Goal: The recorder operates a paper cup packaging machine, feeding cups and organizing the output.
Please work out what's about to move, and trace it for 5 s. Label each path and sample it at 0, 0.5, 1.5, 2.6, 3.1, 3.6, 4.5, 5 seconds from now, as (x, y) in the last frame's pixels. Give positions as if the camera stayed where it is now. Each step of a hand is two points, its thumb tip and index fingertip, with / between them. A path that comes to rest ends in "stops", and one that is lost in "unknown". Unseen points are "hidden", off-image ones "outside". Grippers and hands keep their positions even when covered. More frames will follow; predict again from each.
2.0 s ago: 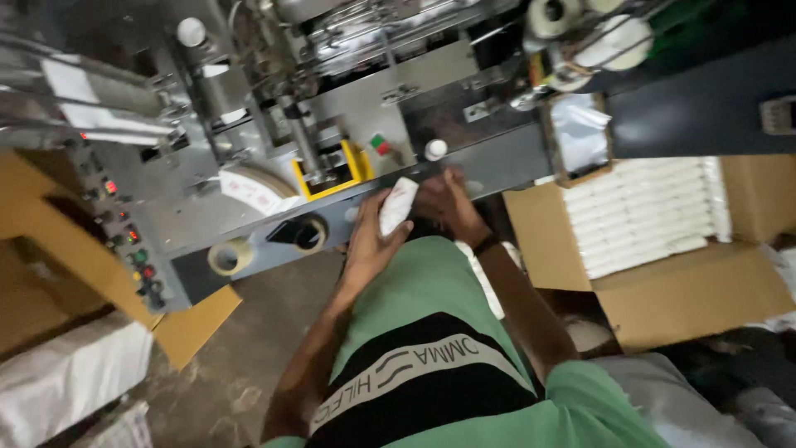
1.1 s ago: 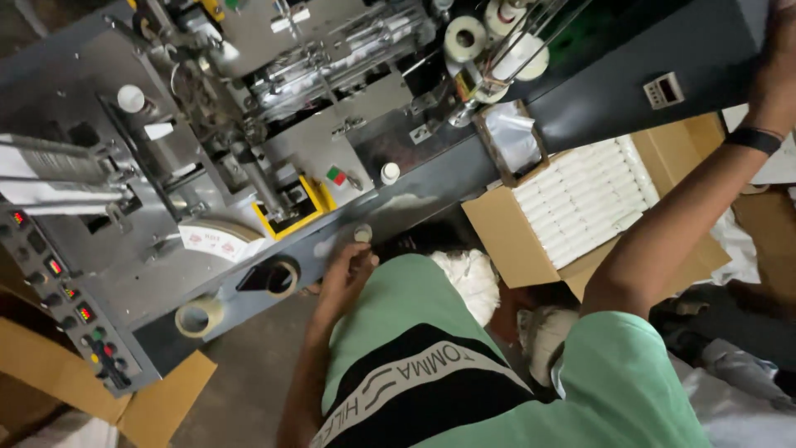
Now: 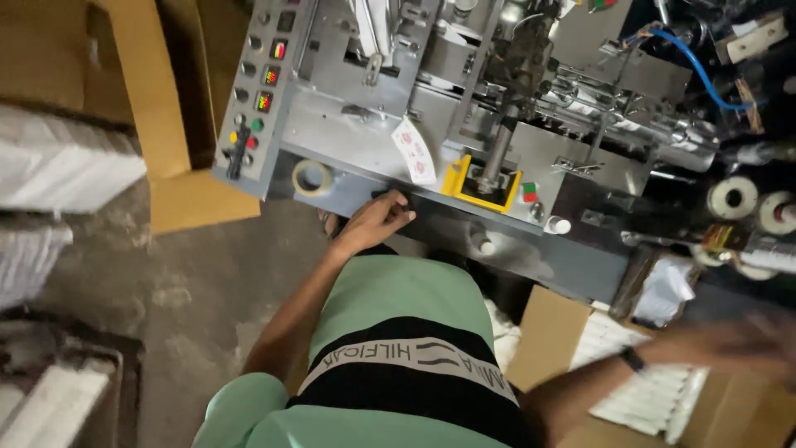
stack of printed fan-shaped paper cup blanks: (414, 152) (413, 157) (354, 100) (393, 141) (359, 80) (364, 156) (360, 77) (362, 153)
left hand: (410, 217)/(401, 205) (307, 178)/(303, 165) (337, 36)/(344, 73) (354, 126)/(366, 111) (314, 11)/(338, 65) (326, 158)/(339, 144) (318, 19)/(328, 77) (326, 156)/(340, 144)
right hand: (618, 271)/(622, 254) (397, 181)/(406, 164) (352, 134)/(354, 117) (351, 165)/(369, 135) (316, 129)/(320, 118) (366, 163)/(381, 151) (321, 131)/(324, 124) (393, 170)/(413, 153)

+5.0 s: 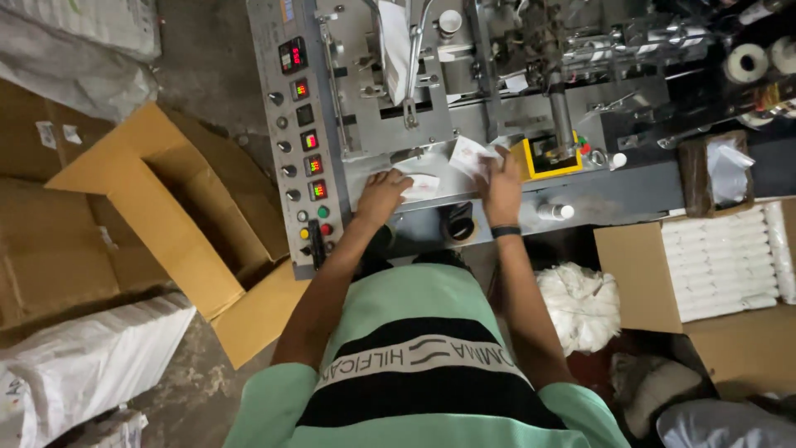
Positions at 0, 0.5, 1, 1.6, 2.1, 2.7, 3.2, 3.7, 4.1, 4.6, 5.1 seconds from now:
stack of printed fan-shaped paper cup blanks: (418, 185) (418, 147) (406, 147) (421, 178) (414, 145) (422, 181) (476, 130) (396, 119) (404, 167) (416, 167) (405, 114)
left hand: (402, 200)/(411, 184) (399, 114)/(414, 121) (387, 102)/(399, 131) (408, 193)/(411, 173) (389, 102)/(408, 124) (409, 196)/(411, 180) (436, 169)/(436, 149) (365, 79)/(394, 117) (405, 161)/(402, 153) (408, 172)/(407, 154) (366, 67)/(395, 100)
right hand: (472, 180)/(483, 156) (423, 193)/(425, 149) (418, 173)/(426, 159) (487, 171)/(489, 151) (419, 187)/(419, 150) (443, 180)/(447, 164) (473, 170)/(484, 143) (421, 164)/(418, 144) (418, 181)/(419, 159) (475, 160)/(483, 139) (410, 162)/(409, 132)

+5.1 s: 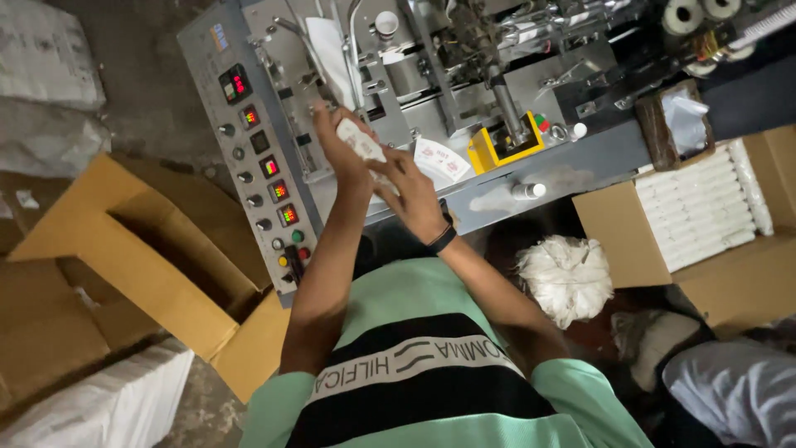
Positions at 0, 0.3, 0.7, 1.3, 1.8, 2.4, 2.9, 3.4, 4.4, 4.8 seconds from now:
stack of printed fan-shaped paper cup blanks: (362, 144) (363, 161) (389, 188) (375, 160) (374, 174) (389, 184) (362, 145) (392, 185) (357, 163) (390, 183)
left hand: (314, 103)/(350, 130) (329, 130)/(349, 144) (375, 203)/(372, 186) (339, 126)/(367, 132) (352, 150)/(362, 158) (393, 179)/(382, 160) (331, 112)/(362, 149) (380, 198)/(377, 183) (309, 123)/(344, 151) (381, 196)/(375, 180)
right hand: (377, 191)/(370, 162) (382, 186)/(381, 171) (445, 181)/(446, 158) (388, 208)/(381, 163) (387, 190)/(386, 168) (438, 178)/(440, 149) (388, 190)/(389, 181) (434, 179)/(434, 159) (380, 191)/(384, 176) (419, 176)/(420, 157)

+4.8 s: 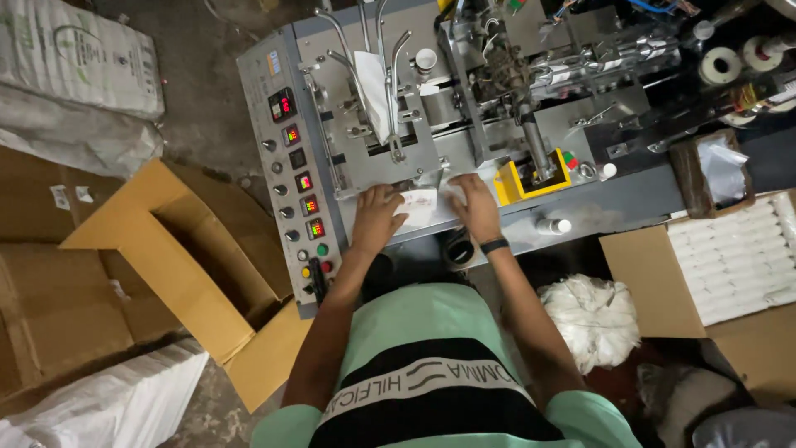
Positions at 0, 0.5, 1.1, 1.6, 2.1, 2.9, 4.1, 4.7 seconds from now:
stack of printed fan-shaped paper cup blanks: (417, 205) (419, 206) (410, 204) (391, 176) (409, 209) (432, 174) (416, 204) (406, 192)
left hand: (407, 217)/(402, 201) (413, 210)/(405, 192) (409, 200)/(400, 185) (357, 128)/(379, 150) (403, 211)/(399, 196) (420, 180)/(420, 165) (399, 217)/(399, 200) (387, 158)/(402, 161)
right hand: (445, 201)/(447, 183) (465, 208)/(465, 192) (457, 202)/(459, 181) (394, 204)/(393, 181) (426, 212)/(422, 196) (449, 203)/(452, 174) (451, 197)/(452, 179) (413, 225)/(411, 183)

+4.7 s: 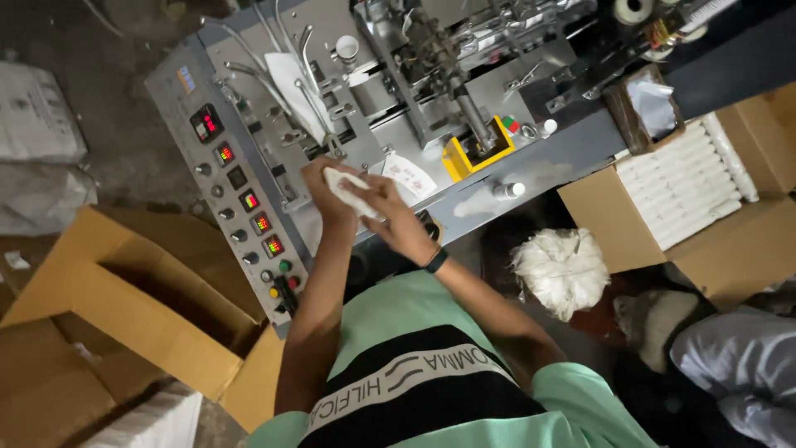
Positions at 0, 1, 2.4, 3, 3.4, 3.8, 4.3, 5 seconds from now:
stack of printed fan-shaped paper cup blanks: (351, 192) (370, 200) (321, 182) (364, 200) (376, 191) (317, 179) (351, 203) (370, 243)
left hand: (324, 159)/(341, 159) (356, 215)/(351, 198) (268, 148)/(314, 175) (355, 216)/(347, 199) (357, 192)/(349, 175) (263, 153)/(303, 164) (324, 196)/(318, 189) (378, 248)/(383, 238)
right hand: (365, 224)/(352, 182) (384, 197)/(386, 181) (352, 215)/(342, 192) (403, 192)/(400, 175) (396, 203)/(389, 177) (341, 218)/(322, 191) (373, 205)/(356, 171) (352, 222)/(351, 209)

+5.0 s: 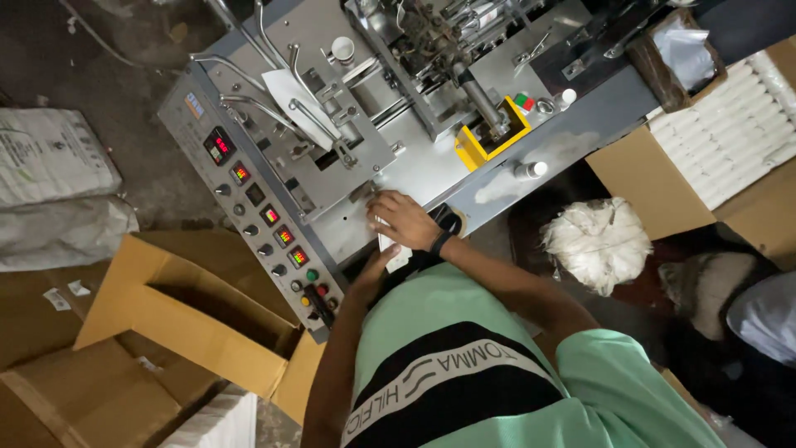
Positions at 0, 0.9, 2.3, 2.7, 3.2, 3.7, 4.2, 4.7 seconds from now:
stack of printed fan-shaped paper cup blanks: (393, 245) (342, 213) (383, 224) (359, 192) (255, 56) (260, 69) stops
left hand: (402, 251)/(405, 239) (358, 225)/(339, 202) (386, 258)/(350, 218) (352, 245)/(296, 209) (345, 274)/(330, 262) (338, 264)/(331, 254) (352, 266)/(345, 259) (351, 263)/(343, 260)
right hand: (372, 229)/(370, 215) (321, 191)/(310, 183) (400, 241)/(393, 193) (381, 228)/(363, 168) (309, 100)/(282, 79) (320, 111)/(319, 99) (331, 105)/(327, 93) (342, 54)/(334, 43)

